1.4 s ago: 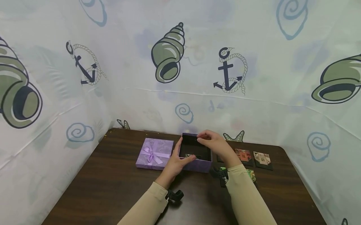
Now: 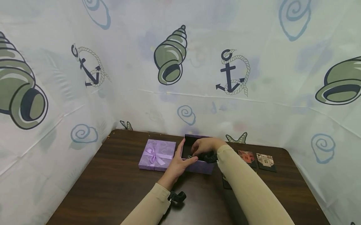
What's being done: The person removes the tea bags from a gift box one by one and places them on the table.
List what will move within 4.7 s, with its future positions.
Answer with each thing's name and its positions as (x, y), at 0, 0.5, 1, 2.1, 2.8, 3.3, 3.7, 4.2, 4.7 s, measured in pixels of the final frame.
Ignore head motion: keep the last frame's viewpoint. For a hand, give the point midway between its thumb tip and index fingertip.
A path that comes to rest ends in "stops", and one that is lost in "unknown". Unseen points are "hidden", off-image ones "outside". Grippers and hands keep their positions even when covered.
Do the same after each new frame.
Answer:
teal floral tea bag packet: (191, 156) (191, 156) (190, 157) (193, 150) (193, 146) (190, 146) (198, 139) (216, 148) (243, 164)
right hand: (187, 156) (187, 156) (187, 157) (187, 139) (188, 139) (188, 143) (195, 141) (213, 152) (241, 165)

